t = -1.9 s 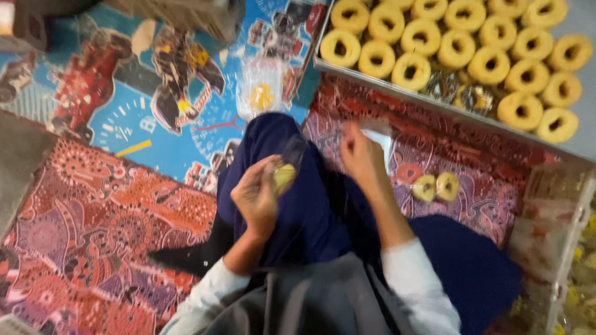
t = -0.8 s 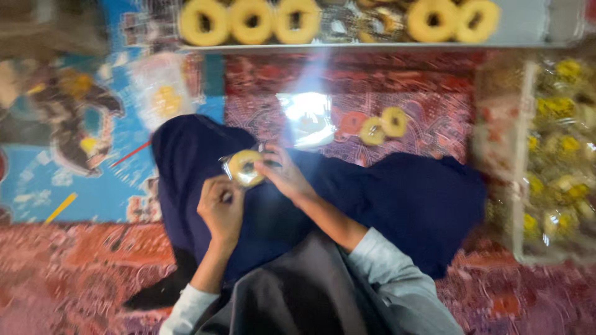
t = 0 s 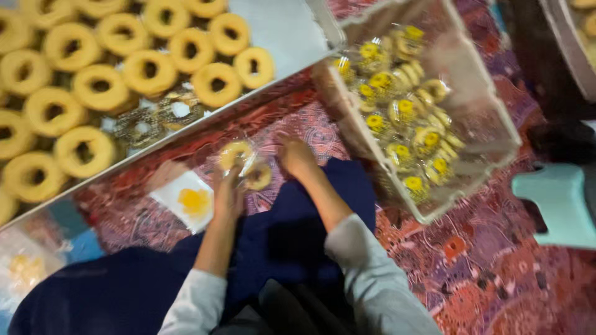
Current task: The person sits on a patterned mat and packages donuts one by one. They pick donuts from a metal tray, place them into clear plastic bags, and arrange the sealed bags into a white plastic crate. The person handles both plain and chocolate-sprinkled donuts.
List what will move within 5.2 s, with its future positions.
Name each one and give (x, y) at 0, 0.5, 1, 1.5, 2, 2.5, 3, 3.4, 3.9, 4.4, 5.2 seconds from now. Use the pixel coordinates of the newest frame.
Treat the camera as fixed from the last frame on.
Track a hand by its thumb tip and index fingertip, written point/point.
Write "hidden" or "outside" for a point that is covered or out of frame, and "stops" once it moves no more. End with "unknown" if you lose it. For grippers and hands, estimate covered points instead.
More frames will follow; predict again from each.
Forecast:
bagged sprinkled donut: (237, 158) (416, 56) (397, 28) (375, 47) stops
bagged donut: (250, 166) (392, 71) (395, 54) hidden hidden hidden hidden hidden hidden hidden hidden
chocolate-sprinkled donut: (217, 85) (217, 85) (217, 85) (217, 85) (217, 85) (217, 85) (197, 99) (144, 225) (115, 216) (120, 243) (121, 237)
clear plastic bag with yellow logo: (189, 200) (189, 200) (184, 221) (172, 214) (149, 230) (126, 201) (115, 198) (83, 224) (81, 226) (83, 242) (111, 238)
left hand: (242, 166)/(237, 157) (254, 170)/(245, 165) (168, 215)/(159, 209) (188, 209)/(185, 201) (129, 229)/(102, 223) (89, 207)/(87, 205) (73, 215)/(85, 203) (27, 260)/(50, 216) (83, 238)/(95, 209) (128, 272)/(62, 294) (78, 267)/(98, 235)
right hand: (273, 149)/(276, 134) (422, 60)/(409, 57) (390, 46)/(424, 14) (273, 140)/(255, 115) (134, 249)/(117, 239) (169, 160)/(183, 146) (169, 130)/(174, 82) (131, 264)/(125, 225) (106, 260)/(72, 242) (124, 256)/(92, 241) (137, 265)/(109, 251)

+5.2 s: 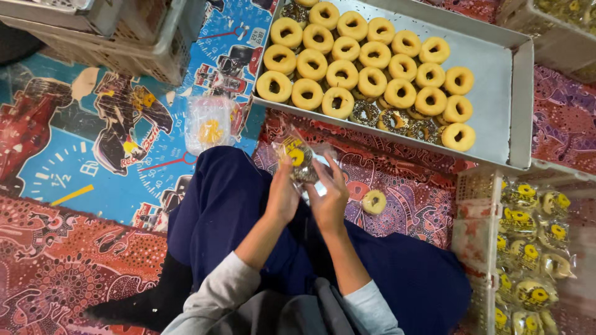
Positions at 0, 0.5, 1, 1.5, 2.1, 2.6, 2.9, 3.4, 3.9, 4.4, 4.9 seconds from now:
bagged donut: (374, 202) (374, 202) (374, 202) (374, 202) (374, 202) (374, 202) (374, 202) (382, 201) (397, 174) outside (566, 267)
chocolate-sprinkled donut: (299, 160) (255, 193) (247, 226) (247, 209) (239, 236) (229, 184) (266, 198) (378, 198) (358, 169) outside (555, 238)
clear plastic bag with yellow logo: (296, 155) (261, 194) (249, 221) (249, 207) (243, 226) (229, 185) (265, 198) (377, 198) (355, 169) outside (555, 238)
clear plastic bag with yellow logo: hidden (325, 175) (325, 175) (325, 175) (325, 175) (325, 175) (325, 175) (325, 175) (325, 175) (334, 182) (353, 181)
left hand: (283, 154)/(296, 148) (269, 196)/(270, 186) (234, 196)/(241, 191) (233, 207)/(236, 195) (221, 211)/(227, 211) (209, 200)/(213, 204) (259, 205)/(257, 206) (376, 199)/(363, 195) (386, 189)/(388, 165) (328, 169)/(322, 154) (347, 173)/(350, 169)
right hand: (308, 184)/(315, 162) (284, 196)/(284, 186) (246, 206)/(240, 196) (274, 206)/(272, 183) (265, 214)/(263, 210) (258, 193)/(259, 196) (288, 203)/(289, 200) (389, 194)/(389, 198) (402, 186)/(385, 188) outside (571, 246)/(578, 249)

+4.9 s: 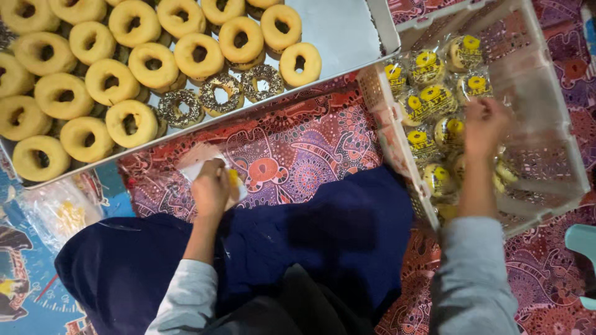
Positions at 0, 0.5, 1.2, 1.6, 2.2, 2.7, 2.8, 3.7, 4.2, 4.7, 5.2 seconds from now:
chocolate-sprinkled donut: (300, 64) (300, 64) (300, 64) (300, 64) (300, 64) (300, 64) (300, 64) (243, 143) (172, 181) (149, 207) (124, 216)
clear plastic bag with yellow logo: (226, 180) (241, 182) (254, 171) (260, 170) (253, 161) (175, 188) (185, 174) (142, 167) (112, 182) (87, 212) (99, 224)
left hand: (221, 172)/(221, 166) (231, 174)/(230, 170) (247, 166)/(246, 162) (255, 167)/(256, 162) (257, 172)/(258, 164) (198, 174)/(184, 164) (214, 184)/(205, 179) (125, 165)/(148, 150) (139, 181)/(157, 154) (113, 209)/(145, 178) (69, 218)/(93, 188)
right hand: (469, 104)/(478, 102) (436, 106)/(450, 110) (428, 69)/(449, 71) (415, 74)/(434, 80) (290, 145)/(287, 132) (204, 191)/(190, 176) (209, 189)/(195, 169) (240, 163)/(245, 118) (171, 208)/(163, 179) (161, 228)/(149, 201) (163, 231)/(147, 214)

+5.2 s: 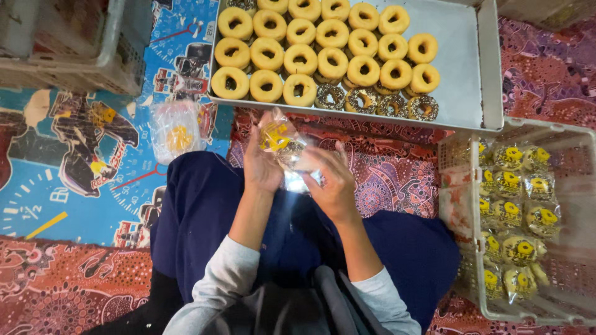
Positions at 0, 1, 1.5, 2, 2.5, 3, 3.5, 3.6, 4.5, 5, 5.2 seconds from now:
chocolate-sprinkled donut: (284, 147) (224, 224) (230, 213) (216, 230) (230, 244) (279, 185) (336, 186) (346, 186) stops
chocolate-sprinkled donut: (299, 90) (299, 90) (299, 90) (299, 90) (299, 90) (299, 90) (299, 90) (299, 90) (299, 90) (311, 103) (292, 143)
clear plastic bag with yellow logo: (280, 141) (226, 215) (234, 206) (218, 222) (229, 236) (279, 185) (336, 186) (346, 186) stops
clear plastic bag with yellow logo: (305, 163) (305, 163) (305, 163) (305, 163) (305, 163) (305, 163) (302, 169) (316, 168) (272, 140) (237, 129) (245, 125)
left hand: (248, 129)/(271, 118) (211, 203)/(218, 198) (214, 205)/(218, 197) (193, 205)/(203, 199) (210, 222)/(216, 223) (267, 189)/(264, 187) (298, 155)/(298, 155) (311, 159)/(311, 154) (258, 128)/(253, 123) (212, 125)/(232, 122) (223, 123)/(242, 117)
right hand: (303, 173)/(309, 152) (225, 215)/(229, 211) (258, 179)/(253, 171) (241, 216)/(236, 206) (237, 215)/(236, 217) (291, 186)/(293, 178) (333, 155)/(346, 145) (322, 155)/(327, 146) (299, 139)/(305, 140) (300, 119)/(321, 89) (284, 162)/(306, 126)

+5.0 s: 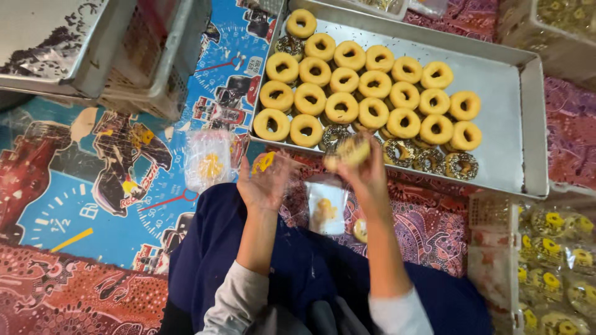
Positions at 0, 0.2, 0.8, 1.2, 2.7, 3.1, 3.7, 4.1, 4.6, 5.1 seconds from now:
chocolate-sprinkled donut: (348, 152) (325, 191) (308, 197) (319, 192) (242, 256) (243, 231) (353, 219) (369, 227) stops
clear plastic bag with yellow logo: (266, 165) (276, 162) (299, 178) (316, 183) (244, 247) (243, 231) (353, 219) (369, 227) stops
clear plastic bag with yellow logo: (325, 208) (325, 208) (325, 208) (325, 208) (325, 208) (325, 208) (319, 202) (323, 195) (314, 179) (239, 175)
left hand: (241, 156)/(262, 155) (253, 157)/(272, 152) (272, 168)/(298, 151) (335, 267)/(319, 212) (218, 232)/(228, 231) (230, 241)/(228, 247) (308, 187)/(310, 177) (314, 187)/(311, 166) (312, 206)/(293, 179) (218, 166)/(233, 164)
right hand: (335, 167)/(357, 137) (315, 209)/(341, 174) (313, 221)/(331, 197) (326, 218)/(335, 187) (260, 232)/(246, 229) (264, 233)/(268, 236) (364, 208)/(378, 200) (330, 188)/(333, 180) (314, 203)/(317, 183) (292, 136)/(315, 110)

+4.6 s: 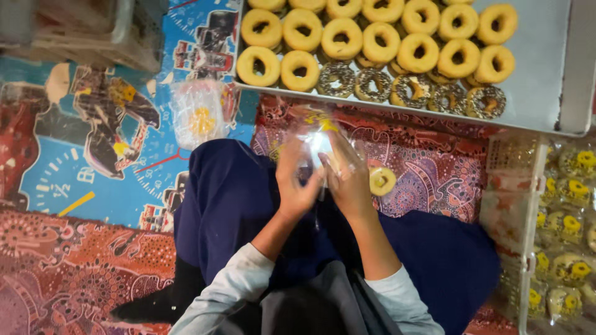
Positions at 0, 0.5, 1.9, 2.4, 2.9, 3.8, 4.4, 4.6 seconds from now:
chocolate-sprinkled donut: (300, 71) (296, 74) (245, 174) (225, 231) (227, 222) (245, 202) (381, 170) (385, 169)
clear plastic bag with yellow logo: (319, 132) (234, 131) (248, 172) (230, 222) (227, 214) (245, 202) (381, 170) (384, 170)
left hand: (319, 162)/(295, 133) (213, 123)/(229, 119) (281, 205)/(277, 185) (226, 206)/(227, 196) (223, 206)/(224, 193) (230, 208)/(227, 217) (378, 173)/(363, 159) (385, 174)/(374, 157)
right hand: (321, 159)/(323, 137) (292, 83)/(318, 47) (280, 181)/(278, 162) (241, 216)/(236, 209) (276, 197)/(276, 172) (267, 202)/(268, 206) (387, 168)/(389, 174) (408, 171)/(401, 171)

